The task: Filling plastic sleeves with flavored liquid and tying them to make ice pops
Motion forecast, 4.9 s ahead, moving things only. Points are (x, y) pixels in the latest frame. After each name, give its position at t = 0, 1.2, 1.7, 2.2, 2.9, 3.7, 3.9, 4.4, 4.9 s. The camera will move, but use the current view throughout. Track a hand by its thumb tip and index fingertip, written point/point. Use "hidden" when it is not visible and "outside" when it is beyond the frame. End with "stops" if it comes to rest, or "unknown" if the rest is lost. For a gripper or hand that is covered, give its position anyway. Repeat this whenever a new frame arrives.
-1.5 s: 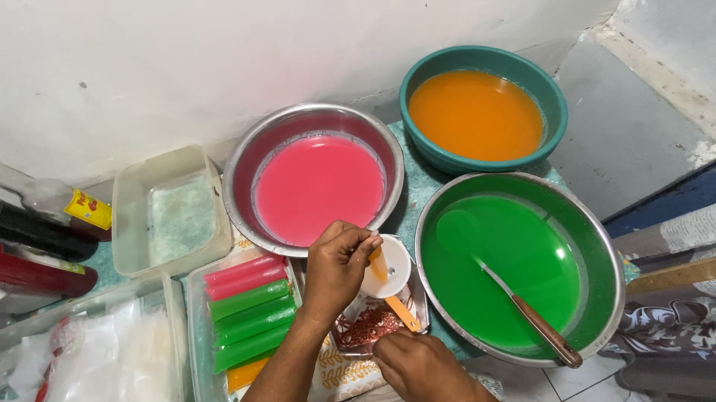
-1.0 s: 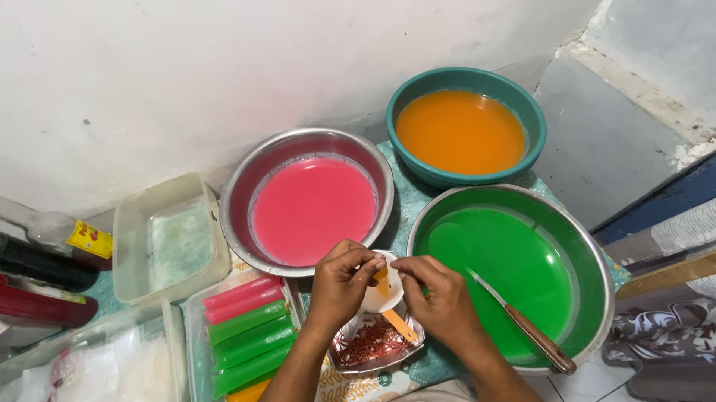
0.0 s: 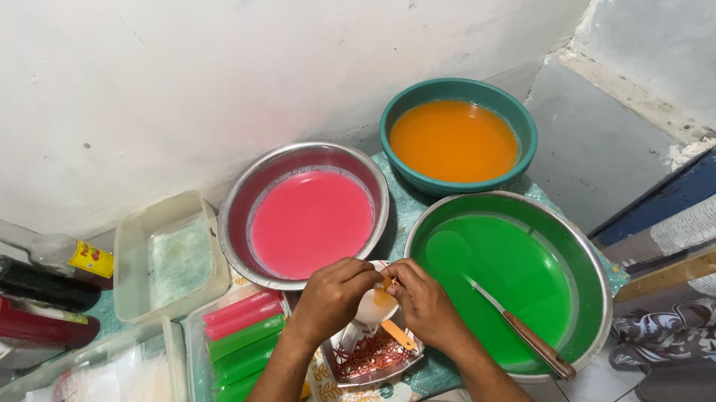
orange ice pop in plastic sleeve: (383, 295) (383, 299) (383, 295) (365, 283) (409, 354) (450, 336) (356, 314) (370, 276) (370, 287)
thin red rubber band: hidden hidden hidden (388, 279) hidden hidden (386, 267) (369, 251) hidden
left hand: (371, 285)/(378, 279) (379, 290)/(382, 289) (374, 288)/(379, 282) (352, 271)/(353, 263) (397, 307)/(391, 305) (405, 289)/(397, 297) (368, 265)/(362, 269) (363, 251)/(354, 256) (369, 261)/(365, 271)
right hand: (392, 289)/(385, 278) (395, 287)/(395, 268) (396, 286)/(392, 271) (402, 291)/(401, 291) (391, 290)/(402, 281) (402, 285)/(406, 273) (393, 273)/(400, 269) (372, 268)/(379, 265) (376, 265)/(380, 273)

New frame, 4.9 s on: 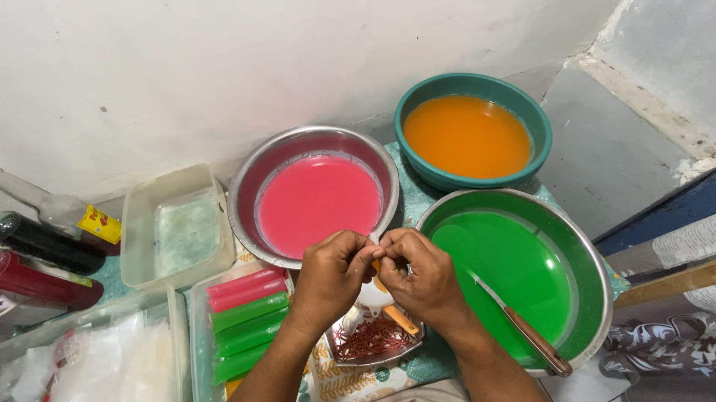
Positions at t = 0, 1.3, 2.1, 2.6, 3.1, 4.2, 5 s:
thin red rubber band: hidden hidden (380, 264) hidden hidden hidden (403, 256)
left hand: (379, 249)/(374, 259) (381, 280)/(390, 276) (380, 275)/(380, 287) (381, 273)/(376, 272) (380, 279)/(384, 280) (383, 279)/(377, 282) (386, 282)/(378, 245)
right hand: (385, 253)/(389, 261) (381, 263)/(383, 265) (387, 287)/(385, 280) (394, 280)/(393, 272) (396, 277)/(391, 270) (404, 256)/(405, 251) (409, 241)/(410, 237)

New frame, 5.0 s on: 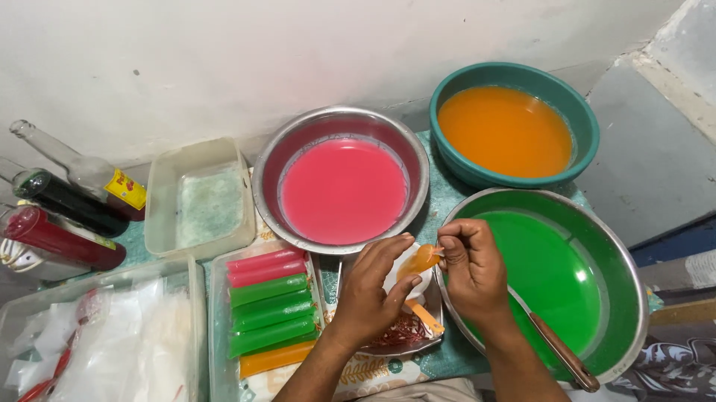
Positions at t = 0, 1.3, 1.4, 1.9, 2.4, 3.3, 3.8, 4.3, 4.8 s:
orange ice pop in plastic sleeve: (417, 264) (286, 345) (289, 345) (229, 336) stops
clear plastic sleeve: hidden hidden hidden hidden hidden (159, 377) (166, 354) (166, 372) (183, 347)
left hand: (415, 278)/(411, 240) (291, 365)/(296, 351) (292, 365)/(300, 354) (258, 335)/(256, 333) outside/(170, 386) (172, 379)/(154, 349) (163, 374)/(160, 345) (172, 383)/(178, 350) (169, 371)/(167, 349)
right hand: (444, 239)/(445, 235) (380, 339)/(372, 328) (379, 338)/(371, 328) (381, 333)/(375, 325) (346, 334)/(338, 326) (176, 368)/(161, 368) (187, 341)/(172, 334) (184, 356)/(171, 358) (213, 332)/(195, 332)

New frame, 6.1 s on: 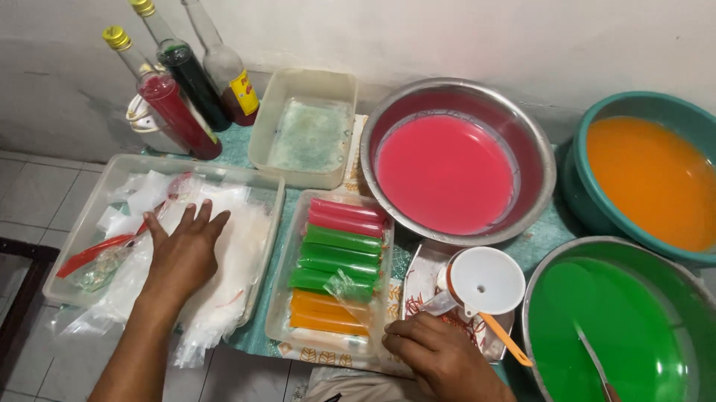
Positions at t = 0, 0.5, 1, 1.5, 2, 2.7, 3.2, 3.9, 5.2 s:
clear plastic sleeve: (349, 299) (420, 290) (413, 276) (418, 259) (463, 292) (455, 294) (458, 291) (461, 296) (442, 281)
left hand: (197, 252)/(222, 216) (406, 307)/(414, 302) (398, 276)/(403, 272) (415, 251)/(411, 239) (465, 296)/(467, 286) (463, 299)/(473, 296) (450, 298)/(457, 286) (451, 303)/(462, 289) (448, 288)/(452, 274)
right hand: (395, 363)/(387, 342) (463, 307)/(454, 271) (554, 308)/(550, 270) (541, 326)/(535, 311) (486, 302)/(484, 278) (482, 298)/(485, 296) (479, 309)/(486, 304) (476, 311)/(490, 300) (497, 331)/(500, 309)

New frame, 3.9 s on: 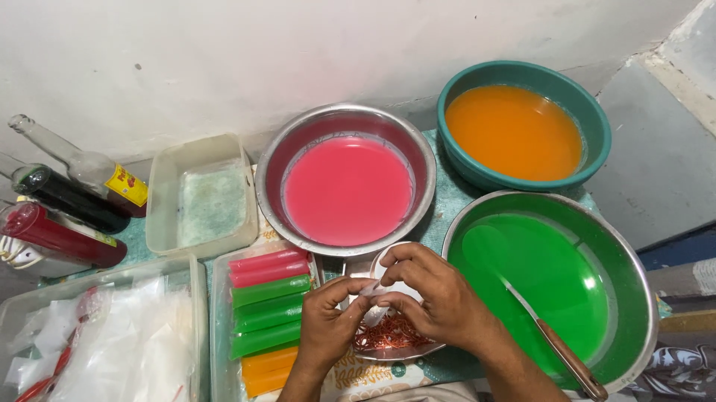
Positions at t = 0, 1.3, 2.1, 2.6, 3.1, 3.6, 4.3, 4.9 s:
clear plastic sleeve: (371, 291) (354, 285) (396, 268) (394, 274) (375, 291) hidden hidden hidden
white plastic funnel: (392, 268) (407, 275) (496, 240) (444, 248) (417, 257) (409, 259) (358, 225) (368, 201)
orange plastic ladle: (424, 315) (424, 315) (424, 315) (424, 315) (424, 315) (424, 315) (416, 301) (521, 247)
left hand: (372, 301)/(376, 284) (362, 289)/(360, 275) (401, 274)/(402, 261) (399, 281)/(401, 268) (398, 292)/(402, 275) (395, 297)/(399, 285) (364, 280)/(361, 259) (382, 258)/(380, 248)
right hand: (382, 300)/(388, 286) (432, 307)/(427, 287) (523, 280)/(543, 271) (470, 288)/(471, 269) (457, 290)/(447, 269) (455, 292)/(453, 261) (419, 327)/(419, 309) (562, 275)/(553, 258)

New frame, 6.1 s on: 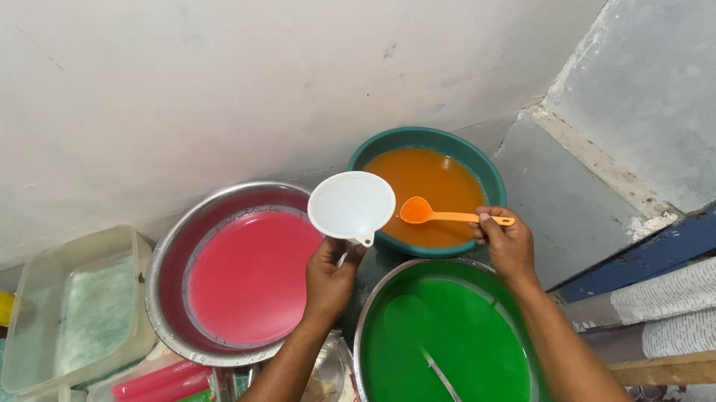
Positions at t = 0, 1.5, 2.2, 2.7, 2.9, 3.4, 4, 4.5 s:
clear plastic sleeve: (345, 255) (335, 306) (345, 307) (348, 297) (350, 292) (364, 281) (376, 260) (379, 272)
white plastic funnel: (351, 208) (337, 232) (349, 237) (349, 231) (350, 227) (373, 212) (383, 210) (384, 206)
orange plastic ladle: (453, 216) (382, 382) (484, 242) (440, 229) (443, 223) (465, 217) (513, 189) (483, 234)
left hand: (362, 251)/(360, 240) (340, 283)/(339, 276) (349, 287)/(345, 291) (353, 278)/(346, 278) (352, 273)/(347, 271) (370, 257)/(365, 250) (380, 252)/(374, 239) (383, 249)/(380, 245)
right hand: (484, 216)/(479, 212) (501, 290)/(482, 260) (550, 239)/(543, 222) (460, 230)/(454, 220) (456, 228)/(453, 221) (491, 209)/(489, 204) (554, 173)/(549, 170) (524, 200)/(519, 191)

